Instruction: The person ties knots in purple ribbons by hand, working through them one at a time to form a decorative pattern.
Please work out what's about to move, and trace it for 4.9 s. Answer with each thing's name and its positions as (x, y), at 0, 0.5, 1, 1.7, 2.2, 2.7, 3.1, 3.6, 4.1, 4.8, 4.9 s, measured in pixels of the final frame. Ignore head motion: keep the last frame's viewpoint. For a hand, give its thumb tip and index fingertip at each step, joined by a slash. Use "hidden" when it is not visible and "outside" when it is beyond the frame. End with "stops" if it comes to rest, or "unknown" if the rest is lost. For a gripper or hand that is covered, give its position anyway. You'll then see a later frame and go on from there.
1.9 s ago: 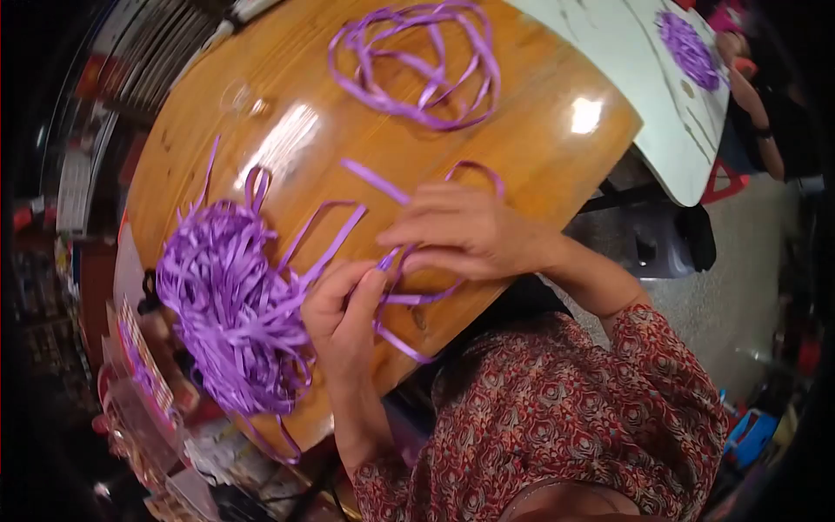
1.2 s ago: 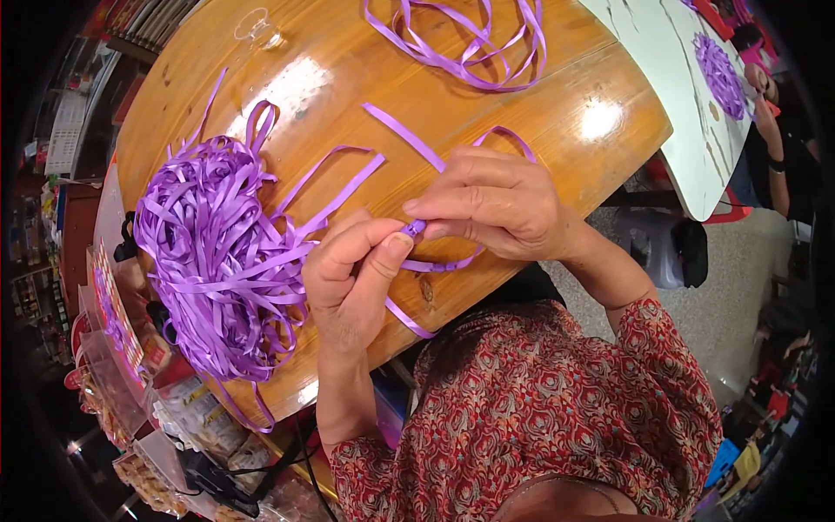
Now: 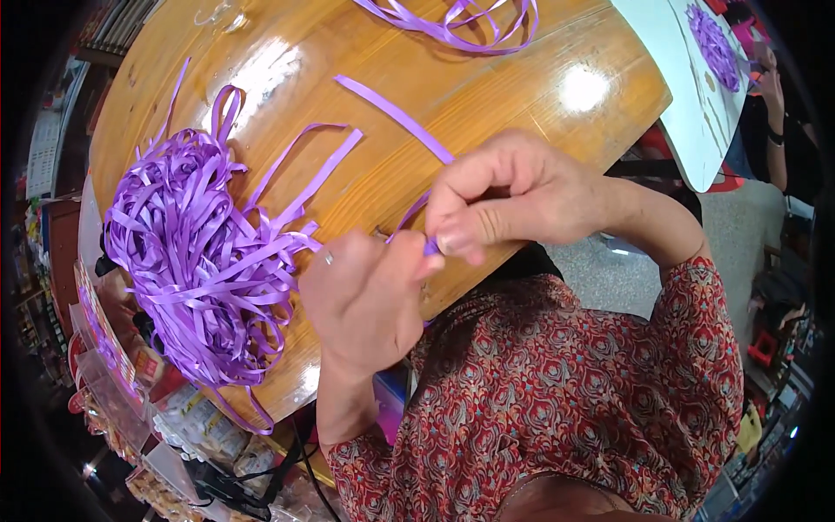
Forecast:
purple satin ribbon: (432, 247) (410, 215) (421, 224) (452, 255) (429, 191) (334, 184) (405, 148) (399, 144) (402, 142) (428, 133) (426, 134)
left hand: (429, 250)/(417, 238) (405, 222)/(391, 212) (424, 234)/(405, 212) (449, 263)/(435, 246) (417, 204)/(405, 195) (327, 206)/(335, 204) (409, 154)/(396, 146) (398, 147)/(403, 147) (401, 150)/(398, 154) (435, 147)/(425, 144) (432, 147)/(425, 147)
right hand: (451, 249)/(448, 255) (441, 218)/(408, 186) (454, 223)/(424, 192) (474, 265)/(464, 254) (455, 217)/(438, 182) (332, 158)/(335, 115) (397, 98)/(409, 84) (376, 125)/(377, 100) (378, 110)/(368, 95) (376, 121)/(371, 103) (375, 121)/(370, 102)

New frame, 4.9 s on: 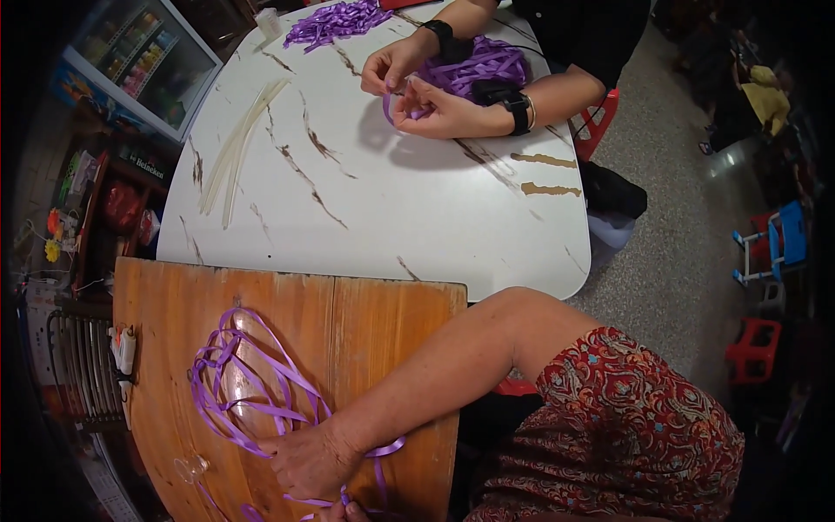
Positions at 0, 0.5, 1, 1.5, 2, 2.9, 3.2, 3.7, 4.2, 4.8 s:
purple satin ribbon: (344, 496) (346, 496) (346, 494) (348, 496) (349, 496) (348, 496) (350, 496) (330, 497) outside outside
left hand: (353, 503)/(352, 500) (354, 503)/(354, 501) (354, 503)/(355, 501) (356, 504)/(351, 498) (356, 505)/(348, 494) (357, 502)/(350, 500) (358, 503)/(351, 497) (328, 509)/(331, 504) outside outside
right hand: (319, 498)/(308, 484) (331, 505)/(309, 483) (332, 508)/(311, 483) (322, 496)/(315, 484) (326, 493)/(314, 485) (324, 495)/(314, 483) (321, 494)/(319, 483) (301, 467)/(299, 466) outside outside

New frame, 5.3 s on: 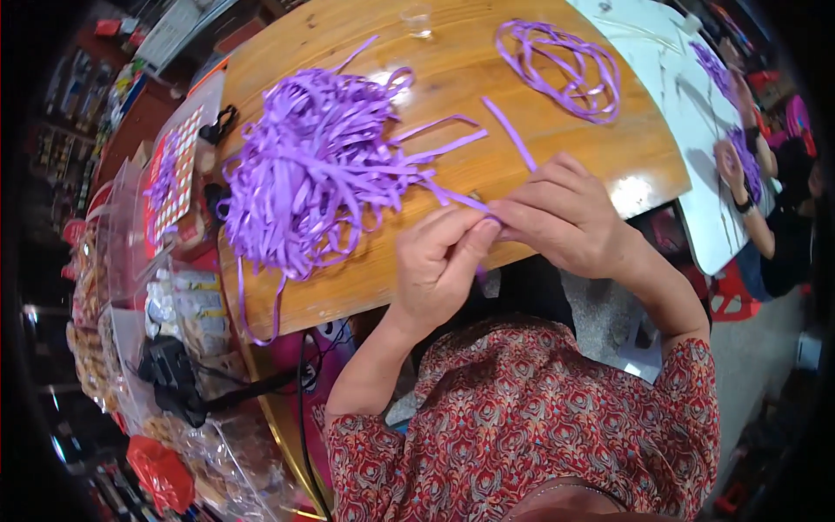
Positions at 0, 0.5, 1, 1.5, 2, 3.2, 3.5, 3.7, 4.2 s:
purple satin ribbon: (491, 213) (470, 211) (502, 264) (449, 226) (461, 237) (489, 277) (478, 245) (478, 234) (498, 230)
left hand: (488, 224)/(485, 218) (467, 227)/(470, 221) (483, 279)/(471, 275) (447, 235)/(438, 232) (467, 244)/(456, 234) (501, 275)/(488, 269) (471, 250)/(476, 254) (462, 236)/(479, 241) (480, 240)/(479, 230)
right hand: (511, 238)/(504, 211) (493, 230)/(476, 206) (499, 280)/(505, 278) (467, 225)/(464, 244) (477, 245)/(463, 213) (516, 284)/(510, 256) (497, 263)/(493, 235) (494, 256)/(485, 219) (501, 251)/(484, 204)

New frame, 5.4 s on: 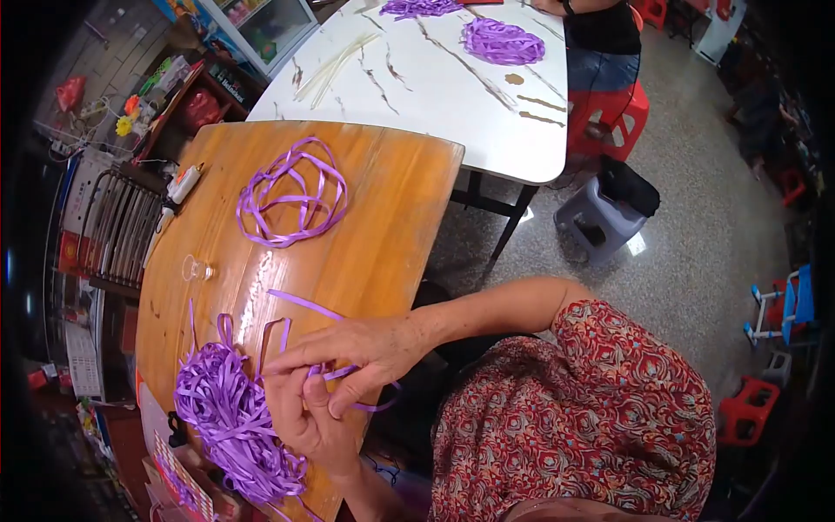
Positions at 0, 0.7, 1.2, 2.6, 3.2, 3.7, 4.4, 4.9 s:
purple satin ribbon: (320, 372) (315, 325) (273, 186) (287, 214) stops
purple satin ribbon: hidden hidden (330, 320) (104, 296) (331, 261) (331, 304) (264, 341) (315, 332)
left hand: (309, 376)/(309, 369) (273, 350)/(275, 346) (316, 337)/(311, 338) (310, 362)/(300, 361) (315, 409)/(262, 396) (311, 399)/(325, 395) (219, 428)/(235, 414) (277, 375)/(252, 363)
right hand: (338, 414)/(275, 367) (290, 284)/(291, 297) (256, 139)/(251, 125) (107, 393)/(100, 401) (253, 430)/(264, 399) (325, 263)/(327, 269) (322, 264)/(312, 265) (318, 324)/(308, 326)

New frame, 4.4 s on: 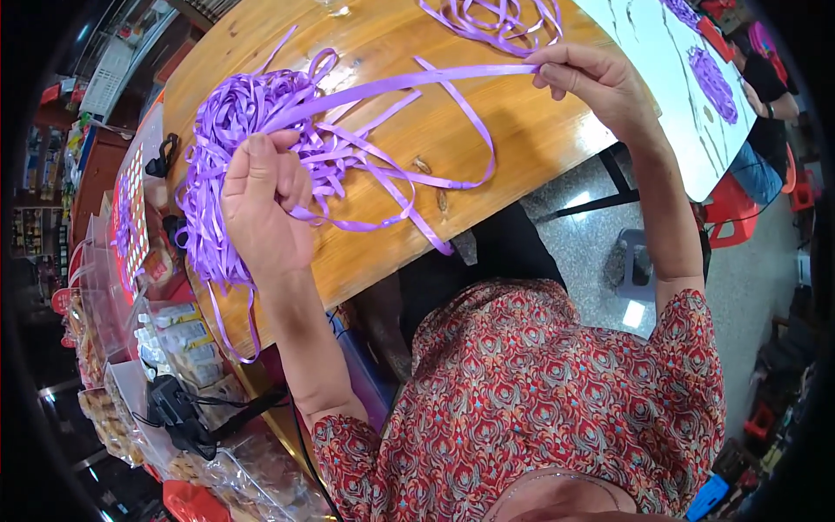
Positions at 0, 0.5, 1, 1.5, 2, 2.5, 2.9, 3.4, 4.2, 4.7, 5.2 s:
purple satin ribbon: (411, 81) (452, 123) (451, 134) (467, 130) (449, 123) (455, 145) (442, 160) (454, 155) (434, 160) (431, 165) (450, 166)
left hand: (252, 139)/(290, 134) (405, 121)/(386, 86) (436, 137)/(439, 136) (451, 135)/(450, 127) (453, 138)/(447, 124) (452, 150)/(450, 138) (444, 151)/(441, 141) (453, 152)/(456, 147) (444, 165)/(435, 159) (433, 165)/(431, 158) (454, 166)/(452, 156)
right hand: (547, 71)/(529, 64) (487, 113)/(475, 107) (493, 125)/(483, 113) (493, 142)/(474, 124) (477, 141)/(462, 123) (478, 155)/(463, 133) (477, 164)/(461, 139) (484, 151)/(463, 128) (463, 155)/(453, 155) (461, 167)/(458, 150) (479, 164)/(484, 156)

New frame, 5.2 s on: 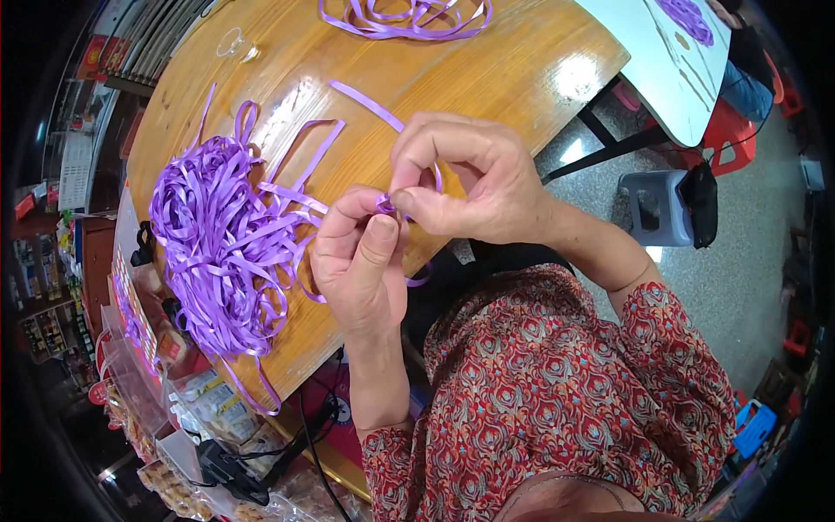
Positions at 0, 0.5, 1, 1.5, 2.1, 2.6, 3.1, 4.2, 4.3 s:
purple satin ribbon: (386, 205) (394, 190) (388, 201) (391, 202) (406, 210) (371, 213) (328, 198) (230, 247) (223, 255)
left hand: (382, 215)/(378, 201) (383, 204)/(380, 192) (382, 209)/(380, 203) (369, 213)/(366, 210) (386, 218)/(379, 212) (342, 225)/(343, 226) (193, 270)/(200, 262) (83, 365)/(89, 353) (89, 354)/(96, 340)
right hand: (407, 205)/(409, 196) (416, 186)/(410, 174) (419, 211)/(399, 186) (443, 186)/(427, 156) (428, 208)/(423, 189) (441, 196)/(428, 167) (467, 140)/(462, 132) (388, 159)/(371, 161) (406, 142)/(387, 143)

